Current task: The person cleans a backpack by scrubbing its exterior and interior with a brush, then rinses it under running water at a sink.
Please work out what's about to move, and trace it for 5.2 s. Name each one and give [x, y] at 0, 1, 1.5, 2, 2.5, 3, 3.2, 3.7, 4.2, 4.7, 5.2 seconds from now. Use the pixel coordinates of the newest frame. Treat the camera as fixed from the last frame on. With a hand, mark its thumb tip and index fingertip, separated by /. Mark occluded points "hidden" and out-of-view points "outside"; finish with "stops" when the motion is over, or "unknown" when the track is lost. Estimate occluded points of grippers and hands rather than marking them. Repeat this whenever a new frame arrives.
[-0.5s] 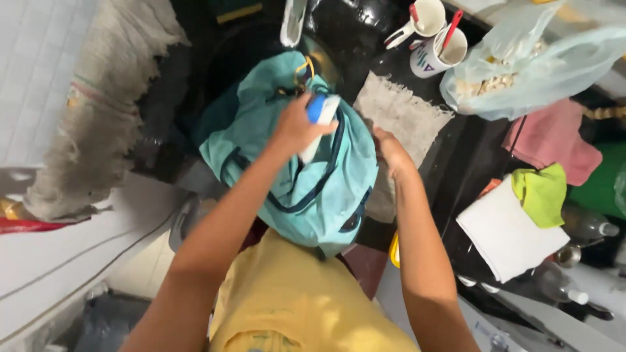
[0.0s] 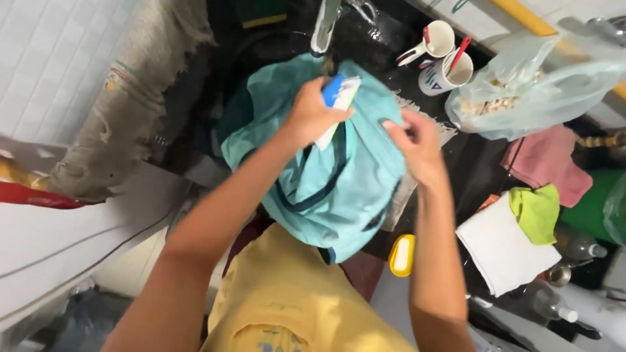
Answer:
teal backpack: [313, 166] [304, 165] [314, 163] [319, 168] [317, 163] [322, 166] [313, 171] [312, 165] [314, 170] [328, 174] [324, 169]
blue and white scrub brush: [337, 102] [322, 158] [341, 110] [361, 137] [360, 181] [356, 95] [366, 143] [372, 145] [385, 183] [369, 113] [349, 121]
left hand: [348, 120]/[336, 92] [342, 178]/[324, 151] [347, 124]/[341, 111] [358, 143]/[365, 120] [364, 168]/[367, 154] [361, 111]/[353, 85] [374, 157]/[370, 132] [377, 163]/[374, 151] [381, 183]/[396, 159] [371, 123]/[367, 93] [352, 131]/[352, 109]
right hand: [379, 127]/[383, 119] [345, 207]/[346, 184] [345, 210]/[341, 188] [343, 210]/[340, 188] [344, 211]/[341, 195] [358, 203]/[364, 185] [374, 187]/[375, 178] [375, 191]/[376, 184] [390, 191]/[387, 185] [365, 193]/[364, 181] [356, 197]/[354, 194]

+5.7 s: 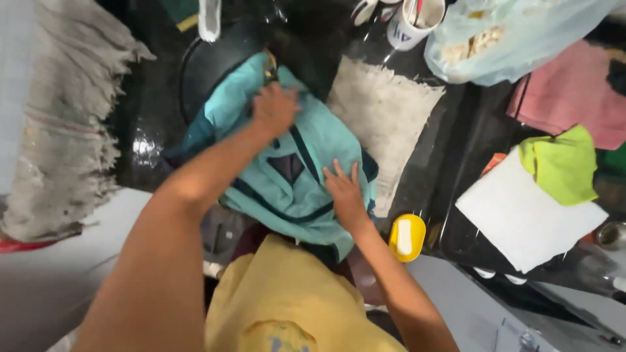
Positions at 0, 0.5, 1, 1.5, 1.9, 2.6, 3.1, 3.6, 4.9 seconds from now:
teal backpack: [282, 158] [286, 153] [280, 162] [280, 162] [280, 162] [268, 159] [276, 166] [271, 157] [277, 154]
blue and white scrub brush: [294, 99] [282, 80] [249, 67] [255, 49] [259, 68] [315, 134] [328, 127] [310, 107] [344, 156]
left hand: [310, 106]/[299, 87] [282, 71]/[277, 62] [223, 48]/[258, 46] [230, 26]/[267, 25] [264, 54]/[264, 41] [296, 118]/[294, 101] [321, 123]/[317, 118] [312, 114]/[310, 94] [346, 161]/[352, 137]
right hand: [328, 182]/[323, 172] [318, 182]/[322, 169] outside outside [305, 75]/[294, 52] [296, 173]/[298, 166] [297, 179]/[298, 171] [304, 170]/[299, 162] [328, 196]/[324, 185]

